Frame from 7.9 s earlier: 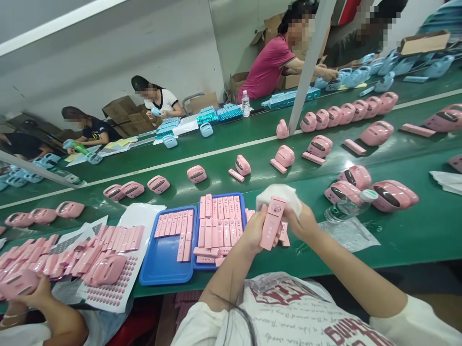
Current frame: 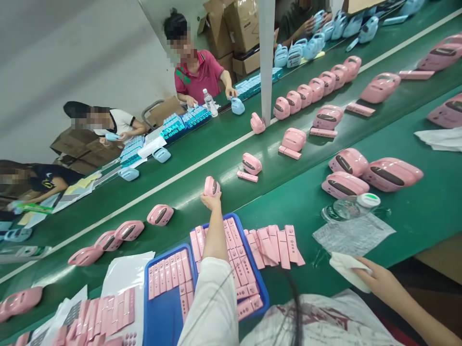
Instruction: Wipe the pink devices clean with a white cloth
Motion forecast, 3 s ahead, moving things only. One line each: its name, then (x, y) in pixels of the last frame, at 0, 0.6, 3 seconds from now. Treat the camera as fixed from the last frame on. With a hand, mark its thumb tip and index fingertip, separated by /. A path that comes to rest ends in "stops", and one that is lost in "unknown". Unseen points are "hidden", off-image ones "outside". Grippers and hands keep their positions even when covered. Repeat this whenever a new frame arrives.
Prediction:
white cloth: (349, 269) (331, 259) (411, 193)
clear plastic water bottle: (346, 210) (346, 210) (367, 221)
pink speaker with handle: (211, 187) (217, 195) (217, 195)
left hand: (218, 193)/(206, 194) (269, 238)/(263, 233) (254, 280)/(252, 261)
right hand: (350, 263)/(344, 262) (333, 256)/(327, 254) (416, 188)/(435, 183)

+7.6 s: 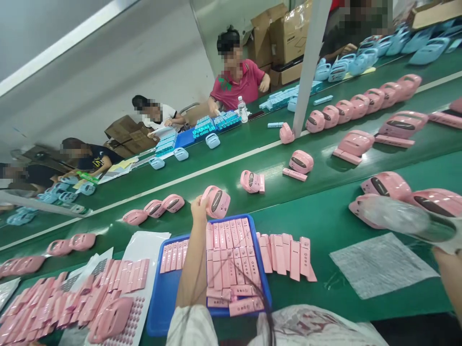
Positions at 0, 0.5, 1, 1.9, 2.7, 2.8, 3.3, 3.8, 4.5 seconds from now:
white cloth: (372, 218) (372, 216) (306, 276) (329, 242) (300, 262) (303, 261) (324, 263) (282, 250) hidden
pink speaker with handle: (216, 202) (277, 262) (290, 274) (327, 309) (334, 318) (337, 320) (300, 276) (270, 241) (231, 182)
left hand: (210, 196)/(209, 197) (267, 258)/(262, 239) (283, 263)/(280, 243) (302, 262)/(297, 254) (312, 299)/(301, 283) (311, 302)/(310, 295) (311, 292)/(267, 255) (260, 239)/(274, 234) (237, 189)/(225, 183)

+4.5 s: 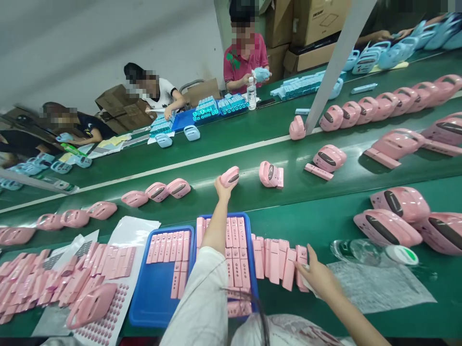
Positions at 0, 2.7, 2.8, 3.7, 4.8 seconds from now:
pink speaker with handle: (230, 177) (241, 200) stops
pink stick microphone: (302, 267) (256, 190) stops

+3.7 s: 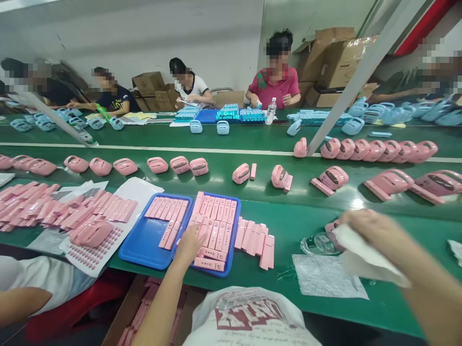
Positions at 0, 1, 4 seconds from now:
white cloth: hidden (342, 235) (259, 227)
clear plastic water bottle: (320, 243) (322, 242) (314, 230)
left hand: (208, 235)/(206, 228) (233, 222)/(233, 228) unknown

